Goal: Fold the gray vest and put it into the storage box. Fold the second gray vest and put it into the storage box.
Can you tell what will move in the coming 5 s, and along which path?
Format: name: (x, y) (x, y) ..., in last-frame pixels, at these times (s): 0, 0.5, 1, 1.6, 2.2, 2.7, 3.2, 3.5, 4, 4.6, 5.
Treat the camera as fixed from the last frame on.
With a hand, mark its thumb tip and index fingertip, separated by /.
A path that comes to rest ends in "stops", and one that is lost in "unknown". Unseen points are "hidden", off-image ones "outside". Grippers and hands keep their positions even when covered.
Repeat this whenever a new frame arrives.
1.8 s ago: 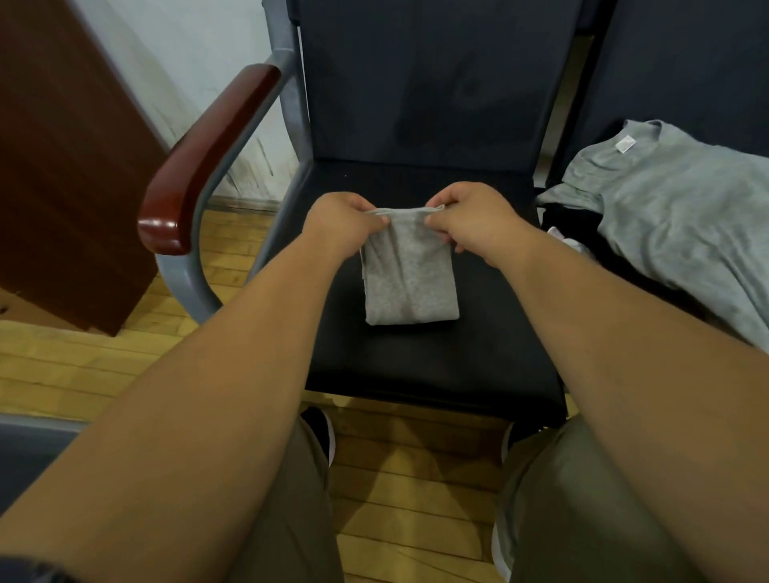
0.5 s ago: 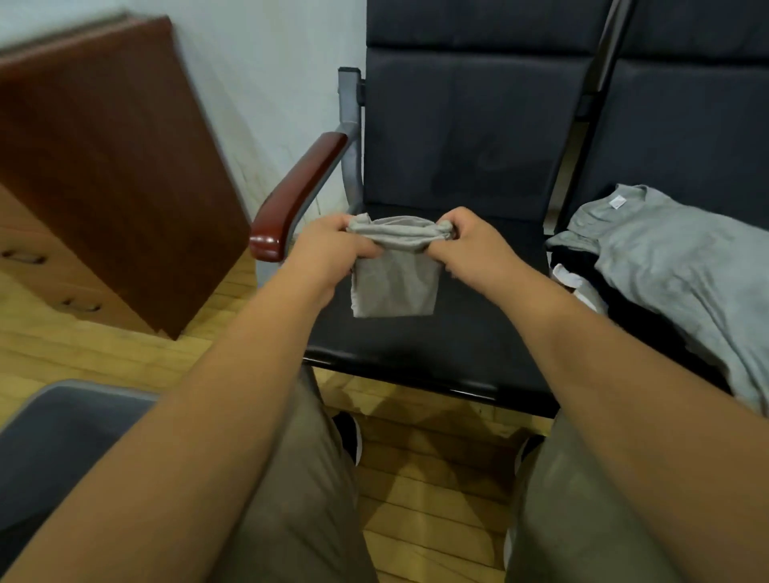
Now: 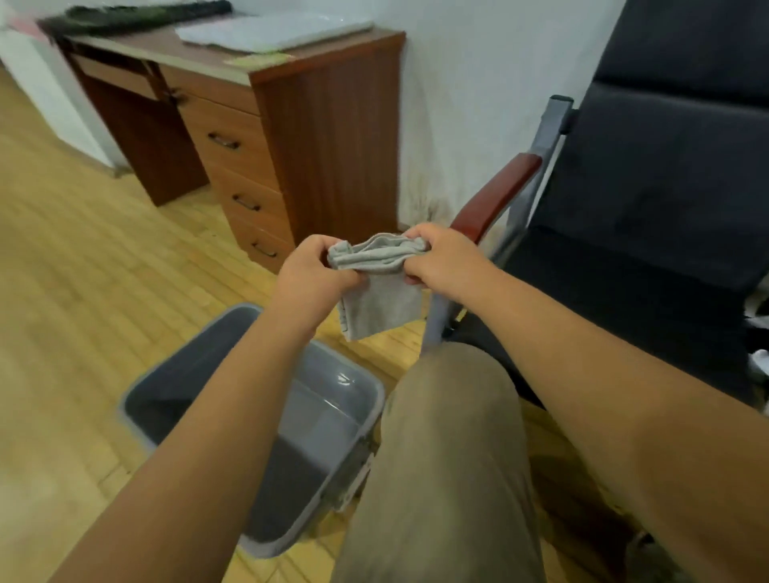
gray vest: (380, 286) (276, 354) (273, 367) (268, 394) stops
left hand: (364, 277)/(351, 253) (242, 345)/(229, 337) (237, 359)/(222, 353) (223, 363)/(230, 361) (352, 302)/(357, 305) (689, 290)/(692, 299) outside outside outside outside outside
right hand: (410, 269)/(397, 250) (278, 318)/(269, 321) (269, 334)/(260, 318) (282, 334)/(273, 334) (375, 294)/(364, 300) (754, 304)/(726, 305) outside outside outside outside (752, 407)/outside

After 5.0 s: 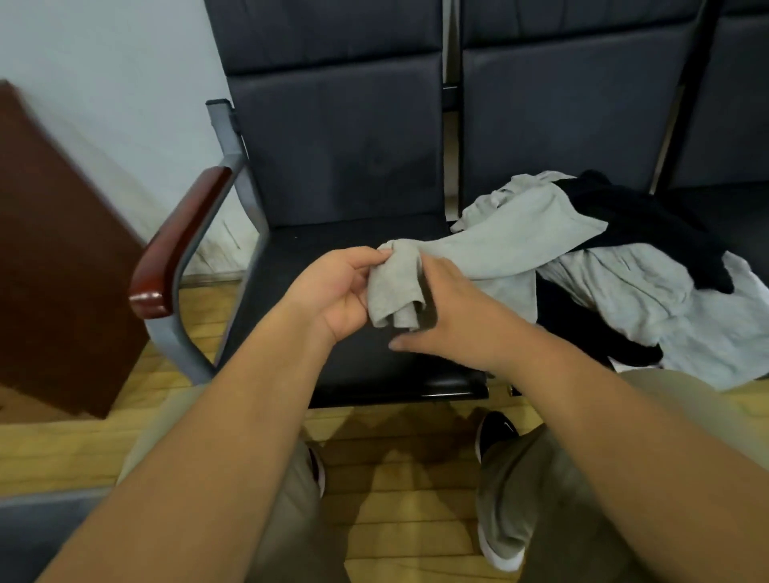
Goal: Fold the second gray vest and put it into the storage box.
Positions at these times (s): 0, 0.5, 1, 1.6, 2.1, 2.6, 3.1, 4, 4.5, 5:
gray vest: (475, 252) (440, 269) (418, 310) (433, 308) (425, 314) (390, 289) (357, 316) (321, 402) (323, 347) (324, 311)
left hand: (390, 261)/(400, 261) (344, 277)/(343, 271) (372, 278)/(380, 265) (365, 281)/(369, 275) (372, 271)/(372, 274) (261, 227)/(267, 220) (206, 233)/(214, 225) (167, 296)/(174, 287) (117, 231)/(124, 226) (103, 155)/(108, 142)
right hand: (388, 340)/(399, 262) (395, 280)/(376, 268) (395, 260)/(390, 280) (438, 260)/(421, 255) (403, 285)/(404, 291) (453, 334)/(457, 345) (437, 330)/(453, 349) (425, 265)/(412, 271) (453, 220)/(450, 226) (454, 107)/(508, 142)

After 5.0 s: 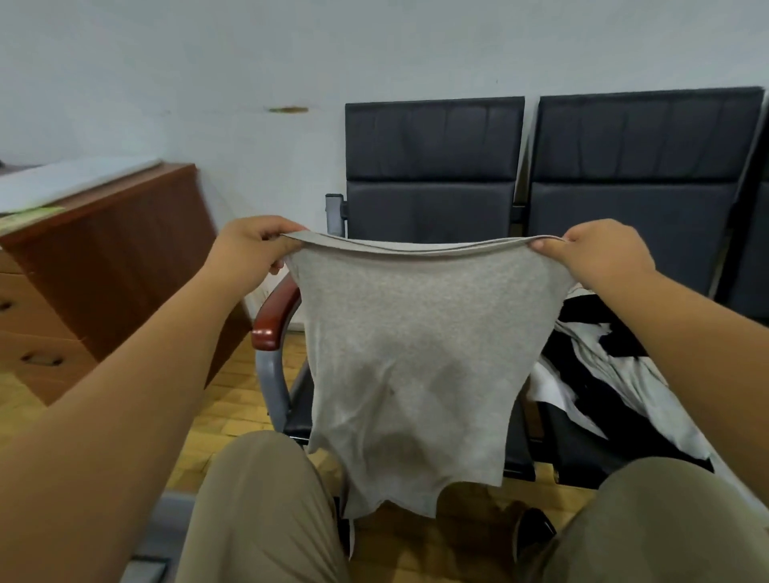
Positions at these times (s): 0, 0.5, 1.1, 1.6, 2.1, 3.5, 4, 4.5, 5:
gray vest: (415, 367) (419, 368) (416, 354) (415, 357) (420, 378) (419, 381) (417, 389) stops
left hand: (300, 239)/(307, 233) (278, 242)/(277, 256) (243, 222)/(237, 212) (285, 232)/(282, 227) (333, 264)/(341, 258) (342, 359)/(340, 364) (312, 412)/(303, 413) (331, 453)/(323, 463) (377, 477)/(361, 462)
right hand: (532, 237)/(570, 265) (551, 232)/(566, 255) (590, 212)/(587, 217) (555, 230)/(553, 233) (504, 271)/(502, 276) (492, 402)/(507, 400) (516, 442)/(515, 447) (498, 437)/(503, 447) (455, 499)/(464, 492)

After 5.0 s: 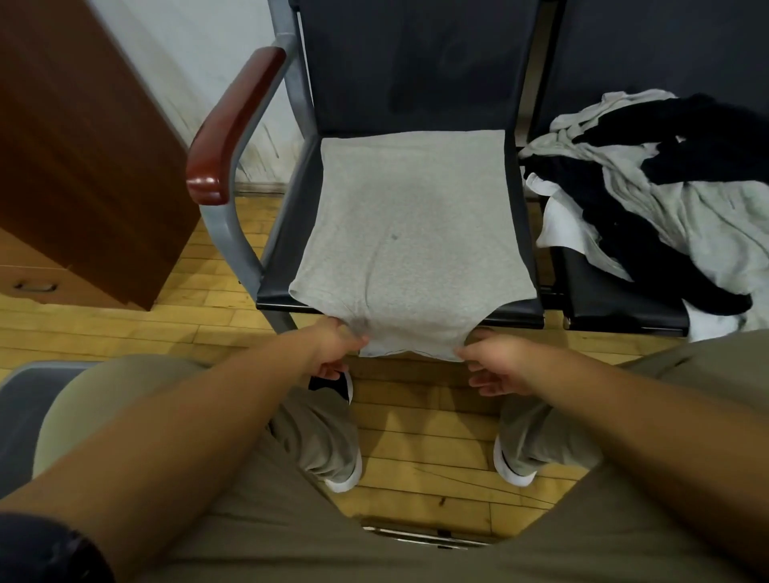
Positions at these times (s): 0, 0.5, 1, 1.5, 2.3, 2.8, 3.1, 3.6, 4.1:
gray vest: (412, 240) (413, 250) (415, 250) (409, 194) (415, 177) stops
left hand: (369, 337)/(351, 323) (378, 366)/(361, 355) (362, 315)/(344, 310) (355, 160)/(357, 162) (354, 105)/(353, 136) (321, 202)/(317, 204) (329, 206)/(320, 204) (330, 213)/(313, 214) (321, 220)/(315, 208)
right hand: (455, 352)/(464, 344) (446, 375)/(454, 371) (461, 343)/(456, 343) (471, 161)/(462, 168) (466, 120)/(458, 139) (496, 205)/(503, 207) (489, 192)/(502, 201) (495, 220)/(515, 212) (505, 227)/(511, 227)

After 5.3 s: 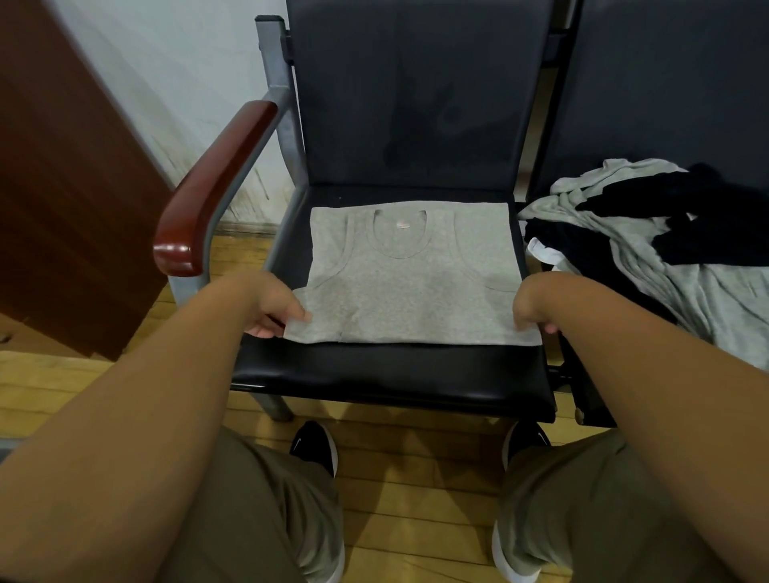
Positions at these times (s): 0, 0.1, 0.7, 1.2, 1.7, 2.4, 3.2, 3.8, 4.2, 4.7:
gray vest: (412, 276) (410, 277) (393, 274) (381, 271) (405, 270) (443, 274) (440, 278) (446, 276) (436, 261) (410, 269)
left hand: (307, 326)/(298, 322) (308, 318)/(299, 312) (290, 298)/(291, 296) (311, 323)/(291, 317) (325, 297)/(323, 289) (430, 315)/(410, 289) (474, 314)/(470, 312) (528, 341)/(528, 335) (497, 304)/(492, 297) (391, 315)/(393, 318)
right hand: (524, 324)/(529, 319) (506, 305)/(512, 299) (368, 252)/(372, 259) (305, 228)/(307, 208) (334, 179)/(340, 197) (409, 205)/(401, 200) (499, 208)/(487, 195) (503, 205)/(488, 204) (487, 178)/(475, 175) (404, 179)/(396, 179)

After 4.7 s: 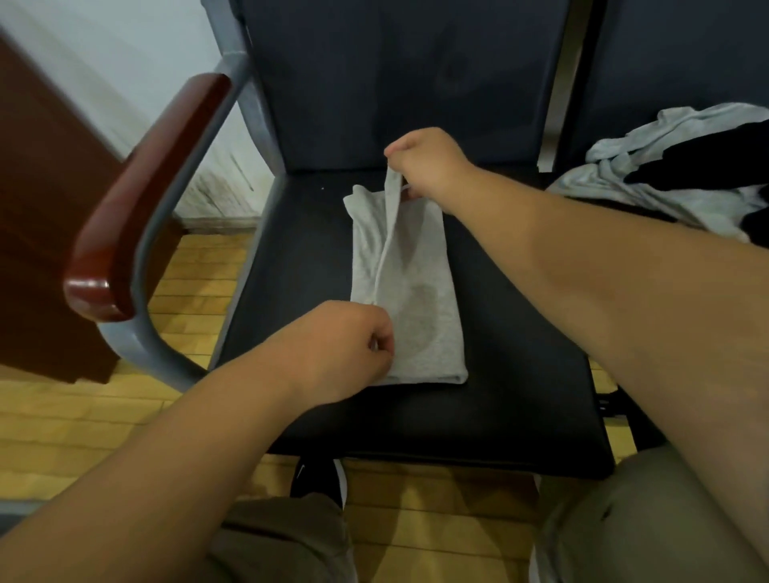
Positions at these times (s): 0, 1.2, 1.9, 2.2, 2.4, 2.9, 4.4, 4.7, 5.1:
gray vest: (408, 286) (399, 323) (398, 318) (395, 296) (396, 293) (400, 297) outside outside outside
left hand: (385, 354)/(389, 359) (369, 402)/(360, 387) (363, 296)/(365, 285) (354, 259)/(346, 267) (359, 256)/(343, 263) (378, 265)/(343, 265) outside outside outside
right hand: (396, 161)/(387, 161) (456, 407)/(463, 394) (438, 283)/(438, 279) (430, 244)/(425, 236) (425, 245)/(424, 234) (412, 263)/(431, 252) outside outside outside

